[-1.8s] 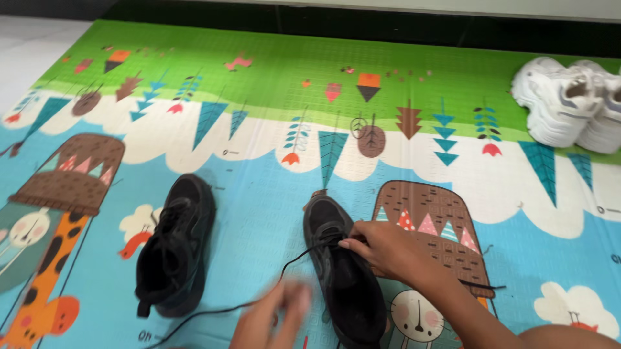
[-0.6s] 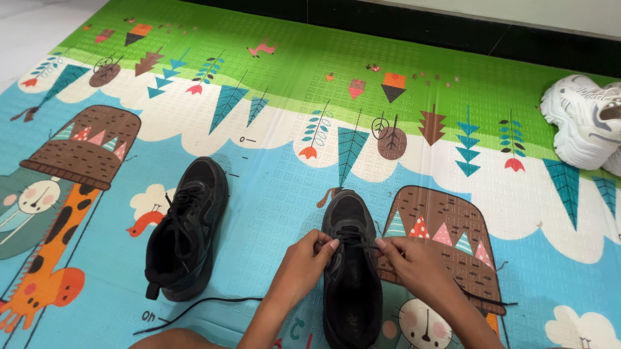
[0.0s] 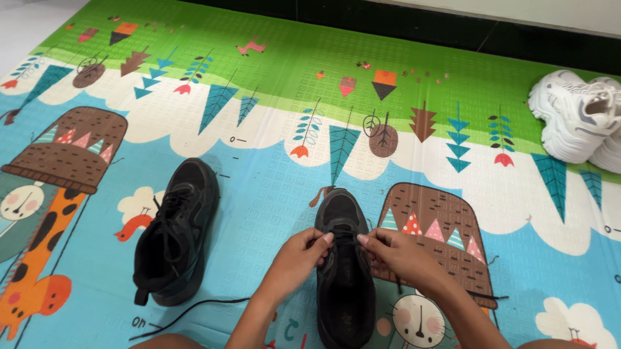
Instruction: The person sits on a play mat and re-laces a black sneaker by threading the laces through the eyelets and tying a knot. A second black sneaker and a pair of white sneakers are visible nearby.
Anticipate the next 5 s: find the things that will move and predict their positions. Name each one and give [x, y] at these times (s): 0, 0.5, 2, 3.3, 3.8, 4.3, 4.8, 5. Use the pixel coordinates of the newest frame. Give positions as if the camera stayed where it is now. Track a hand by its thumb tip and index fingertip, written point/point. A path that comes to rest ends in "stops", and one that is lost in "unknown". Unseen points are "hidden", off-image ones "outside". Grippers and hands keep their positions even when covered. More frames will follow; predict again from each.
black shoelace: [344, 238] [349, 247] [349, 242] [349, 246] [352, 253] [359, 246] [369, 248] [370, 250]
left hand: [331, 235]/[332, 248] [324, 244]/[329, 258] [320, 245]/[328, 259] [329, 245]/[339, 254] [336, 254]/[344, 259] [333, 251]/[341, 258] [326, 248]/[336, 254] [327, 249]/[336, 256]
right hand: [361, 235]/[368, 255] [378, 257]/[370, 264] [381, 248]/[375, 233] [367, 261]/[364, 246] [374, 269]/[374, 261] [432, 256]/[435, 235] [547, 253]/[539, 266] [530, 285]/[530, 284]

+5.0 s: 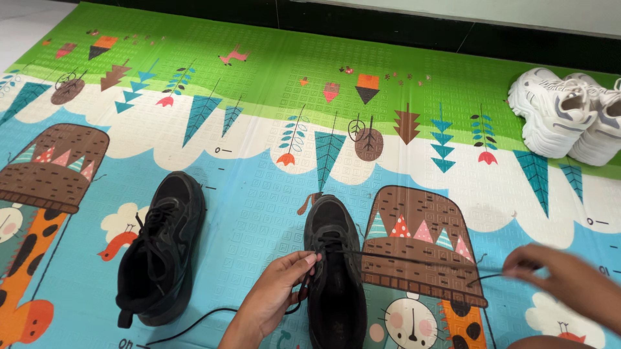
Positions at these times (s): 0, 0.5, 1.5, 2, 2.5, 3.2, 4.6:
black shoelace: [357, 253] [336, 251] [333, 251] [334, 251] [334, 251] [338, 263] [343, 274]
left hand: [312, 256]/[323, 262] [314, 257]/[326, 260] [311, 257]/[324, 260] [308, 260]/[319, 267] [308, 257]/[320, 264] [323, 269]/[332, 267] [344, 304]/[349, 290]
right hand: [516, 278]/[515, 277] [354, 254]/[354, 245] [350, 251]/[354, 264] [361, 250]/[361, 267] [361, 253]/[358, 268] [360, 277]/[352, 279] [354, 292]/[356, 296]

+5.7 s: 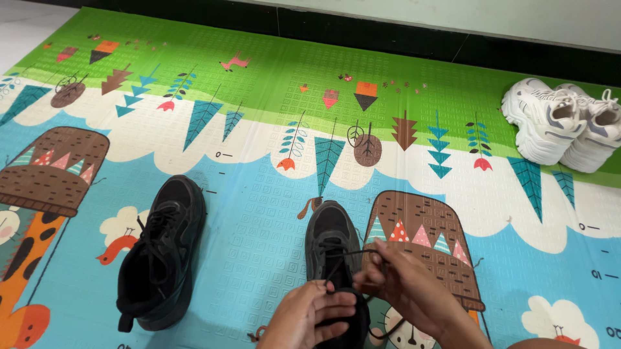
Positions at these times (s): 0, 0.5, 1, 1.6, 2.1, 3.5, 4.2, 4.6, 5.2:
black shoelace: [342, 257] [334, 254] [332, 255] [331, 250] [334, 254] [334, 254] [335, 254] [339, 252] [343, 251]
left hand: [322, 283]/[332, 288] [241, 258]/[262, 277] [196, 323]/[192, 318] [311, 247]/[305, 265] [321, 255]/[314, 270] [300, 264]/[309, 277] [296, 260]/[305, 275] [294, 264]/[302, 278] [290, 273]/[294, 284]
right hand: [385, 243]/[376, 264] [421, 245]/[415, 270] [448, 293]/[450, 284] [351, 245]/[359, 261] [352, 250]/[358, 269] [373, 259]/[374, 277] [390, 250]/[388, 266] [423, 252]/[420, 261] [528, 254]/[502, 251]

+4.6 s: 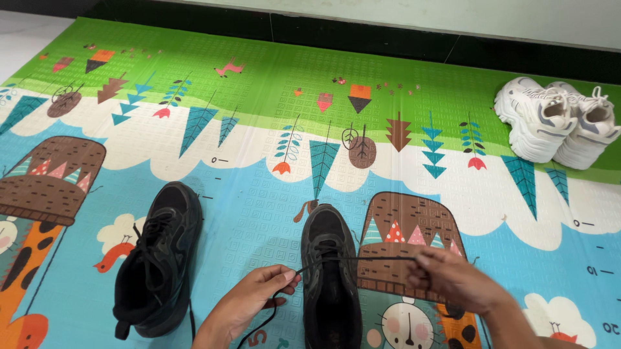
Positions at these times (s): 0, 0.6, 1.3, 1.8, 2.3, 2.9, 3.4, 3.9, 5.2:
left hand: [290, 272]/[298, 286] [287, 282]/[291, 292] [288, 282]/[292, 293] [289, 281]/[291, 294] [278, 272]/[285, 277] [378, 284]/[385, 280] [417, 304]/[423, 309] [467, 284]/[461, 283] [335, 281]/[329, 265]
right hand: [419, 256]/[416, 265] [522, 255]/[496, 253] outside/[611, 250] outside outside [434, 282]/[424, 274] [435, 324]/[426, 310] [473, 306]/[470, 298] [352, 258]/[353, 259]

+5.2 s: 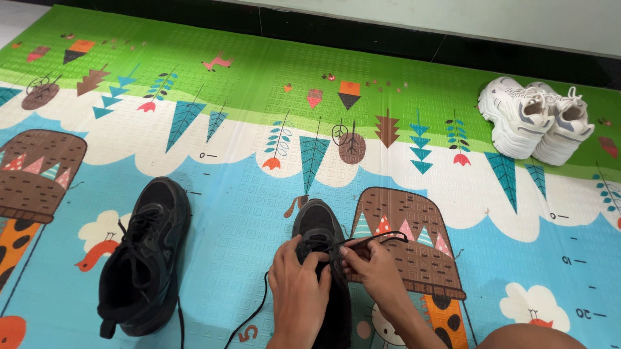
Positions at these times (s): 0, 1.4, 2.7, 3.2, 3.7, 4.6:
black shoelace: [332, 247] [323, 255] [320, 257] [315, 256] [319, 249] [306, 251]
left hand: [328, 271]/[322, 255] [277, 320]/[268, 311] [313, 276]/[303, 264] [296, 269]/[294, 283] [302, 258]/[298, 250] [253, 262]/[274, 272]
right hand: [344, 249]/[345, 250] [342, 269]/[346, 261] [332, 270]/[342, 255] [336, 268]/[345, 252] [335, 266]/[341, 242] outside

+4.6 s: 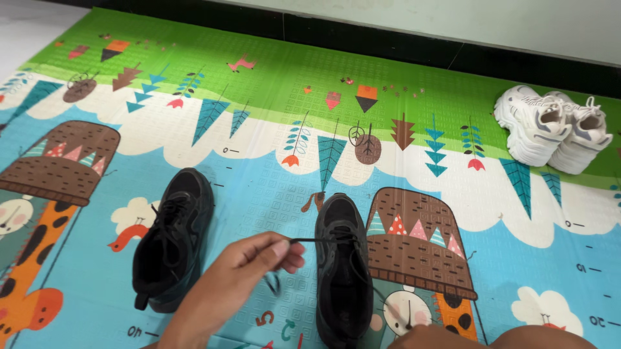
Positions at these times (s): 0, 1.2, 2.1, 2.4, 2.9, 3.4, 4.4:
black shoelace: [328, 240] [329, 212] [322, 233] [324, 236] [328, 240] [329, 239] [341, 239]
left hand: [282, 245]/[299, 257] [283, 279]/[295, 281] [327, 237]/[322, 236] [328, 239]/[322, 240] [330, 244]/[323, 244] [340, 265]/[326, 252] [337, 259]/[331, 246]
right hand: outside/[378, 348] [342, 189]/[339, 184] [344, 256]/[344, 244] [343, 256]/[344, 243] [342, 254]/[342, 244] [344, 251]/[347, 248] [358, 253]/[358, 241]

